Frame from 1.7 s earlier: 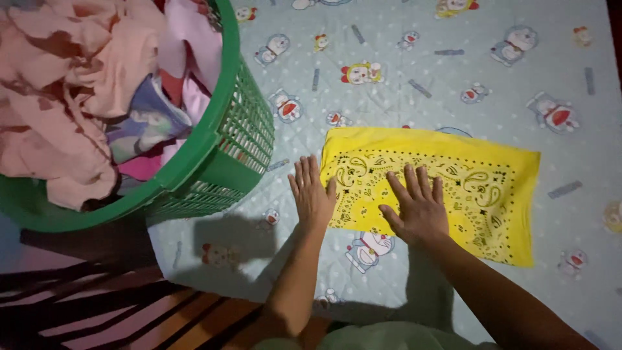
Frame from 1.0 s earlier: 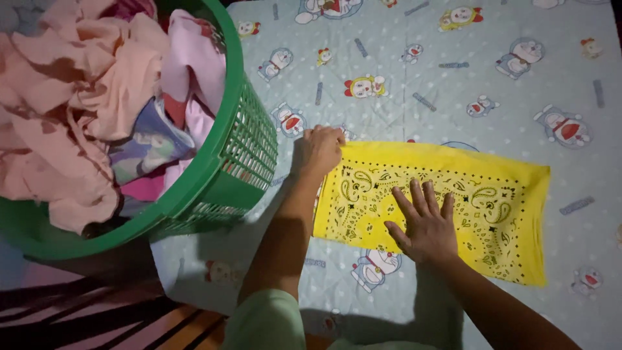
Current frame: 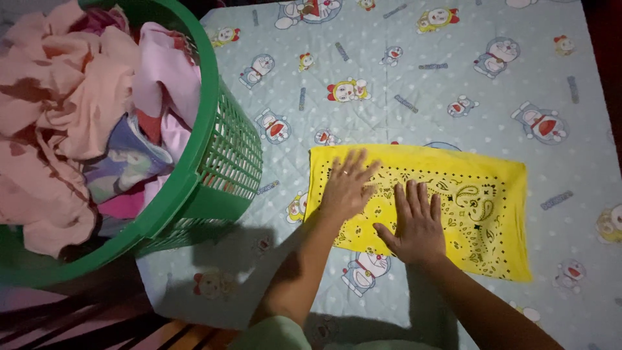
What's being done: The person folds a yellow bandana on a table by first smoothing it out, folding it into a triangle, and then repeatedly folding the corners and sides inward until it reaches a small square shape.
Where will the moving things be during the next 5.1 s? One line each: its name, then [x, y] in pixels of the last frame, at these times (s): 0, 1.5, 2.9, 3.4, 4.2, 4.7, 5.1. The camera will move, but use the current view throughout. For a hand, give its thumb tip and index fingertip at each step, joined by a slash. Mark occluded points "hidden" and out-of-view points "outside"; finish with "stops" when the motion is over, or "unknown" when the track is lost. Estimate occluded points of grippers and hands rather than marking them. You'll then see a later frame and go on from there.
yellow paisley bandana: [418, 208] [422, 216] [466, 221] [469, 213] [467, 208] [470, 209] [476, 211]
left hand: [376, 186]/[378, 158] [345, 230]/[322, 203] [451, 245]/[443, 191] [484, 247]/[491, 195] [473, 242]/[484, 232] [488, 244]/[483, 194] [511, 246]/[511, 195]
right hand: [376, 225]/[402, 185] [380, 232]/[408, 193] [449, 248]/[472, 213] [520, 246]/[540, 222] [525, 241]/[531, 242] [527, 247]/[538, 219] [540, 248]/[553, 227]

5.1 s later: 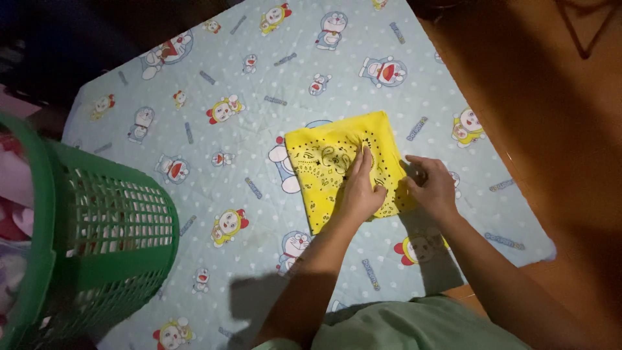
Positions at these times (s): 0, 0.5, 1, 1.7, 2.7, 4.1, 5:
left hand: [378, 188]/[363, 146] [358, 181]/[345, 148] [358, 189]/[350, 155] [359, 188]/[350, 153] [368, 192]/[359, 158] [409, 210]/[408, 199] [372, 183]/[369, 176]
right hand: [406, 179]/[409, 158] [370, 205]/[366, 178] [367, 192]/[361, 161] [362, 164]/[358, 138] [390, 180]/[394, 151] [426, 200]/[421, 174] [383, 201]/[387, 185]

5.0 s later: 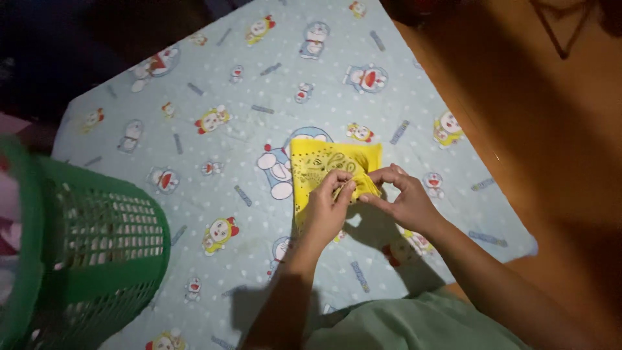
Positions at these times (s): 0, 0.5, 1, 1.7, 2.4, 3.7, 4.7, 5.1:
yellow paisley bandana: [333, 179] [303, 187] [296, 215] [270, 234] [267, 230] [278, 225] [284, 225] [286, 226]
left hand: [353, 183]/[349, 177] [314, 192]/[306, 184] [296, 204]/[290, 201] [270, 216]/[265, 212] [269, 222]/[262, 215] [265, 221]/[267, 200] [269, 220]/[263, 203] [270, 224]/[269, 205]
right hand: [365, 200]/[368, 185] [329, 197]/[329, 190] [316, 190]/[309, 197] [297, 212]/[297, 208] [294, 207]/[290, 203] [297, 189]/[295, 187] [300, 187]/[297, 185] [302, 185]/[300, 184]

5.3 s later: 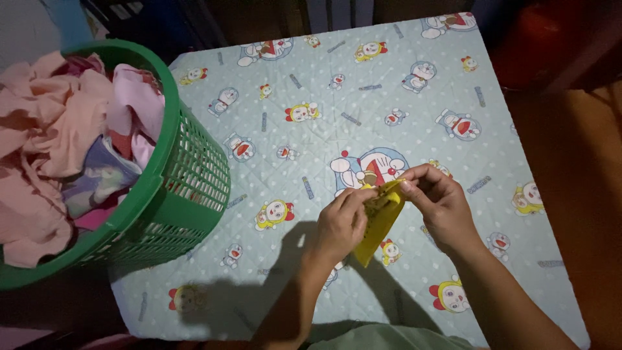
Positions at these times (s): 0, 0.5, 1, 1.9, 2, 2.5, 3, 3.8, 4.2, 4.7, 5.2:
yellow paisley bandana: [377, 216] [388, 188] [361, 163] [327, 146] [330, 164] [338, 199] [343, 211] stops
left hand: [361, 207]/[370, 193] [331, 202]/[325, 192] [308, 176]/[300, 164] [292, 194]/[284, 163] [295, 216]/[291, 188] [306, 254]/[308, 248] [318, 269]/[312, 260] [345, 226]/[333, 201] [349, 230]/[335, 200] [352, 228]/[337, 200] [350, 207]/[339, 182]
right hand: [404, 185]/[401, 183] [451, 157]/[449, 156] [428, 151]/[426, 152] [378, 160]/[374, 153] [384, 183]/[378, 175] [401, 240]/[387, 231] [406, 260]/[391, 248] [341, 236]/[342, 204] [349, 216]/[359, 186] [344, 202]/[346, 177] [347, 192]/[363, 162]

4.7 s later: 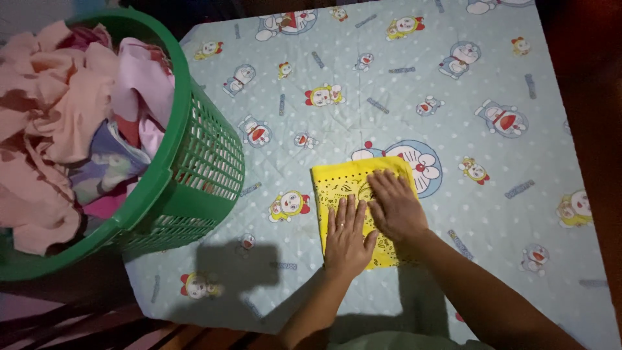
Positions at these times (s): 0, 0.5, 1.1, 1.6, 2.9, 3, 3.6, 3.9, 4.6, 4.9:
left hand: [377, 232]/[361, 200] [375, 209]/[365, 181] [334, 189]/[307, 172] [376, 205]/[358, 177] [359, 270]/[375, 253] [349, 271]/[367, 252] [337, 277]/[338, 266] [325, 274]/[335, 263] [335, 265]/[332, 258] [332, 265]/[329, 255]
right hand: [370, 203]/[372, 175] [373, 192]/[392, 159] [372, 191]/[391, 159] [378, 199]/[382, 169] [387, 274]/[384, 237] [388, 274]/[384, 239] [389, 270]/[380, 244] [404, 263]/[385, 251] [350, 278]/[345, 253] [371, 266]/[361, 247]

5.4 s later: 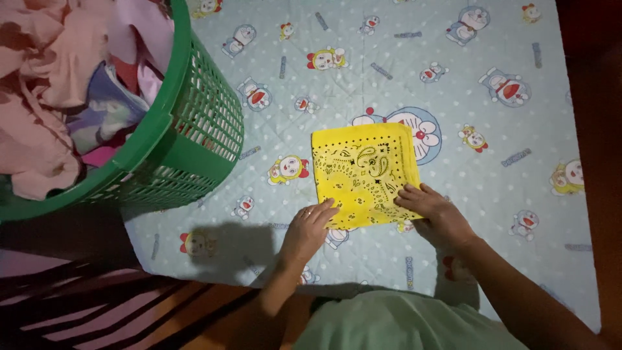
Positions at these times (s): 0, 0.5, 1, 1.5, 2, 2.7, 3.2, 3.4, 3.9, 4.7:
yellow paisley bandana: [365, 176] [367, 191] [369, 183] [369, 170] stops
left hand: [324, 228]/[334, 209] [330, 236]/[340, 218] [327, 190]/[319, 197] [326, 153]/[320, 154] [325, 153]/[319, 152] [355, 171]/[358, 159] [354, 172]/[334, 145] [345, 174]/[324, 148] [362, 174]/[364, 150] [334, 168]/[318, 150]
right hand: [414, 223]/[397, 199] [424, 239]/[407, 226] [417, 187]/[418, 183] [408, 148]/[411, 157] [405, 146]/[416, 147] [362, 175]/[354, 152] [364, 174]/[376, 139] [383, 168]/[405, 134] [380, 176]/[385, 145] [382, 175]/[407, 140]

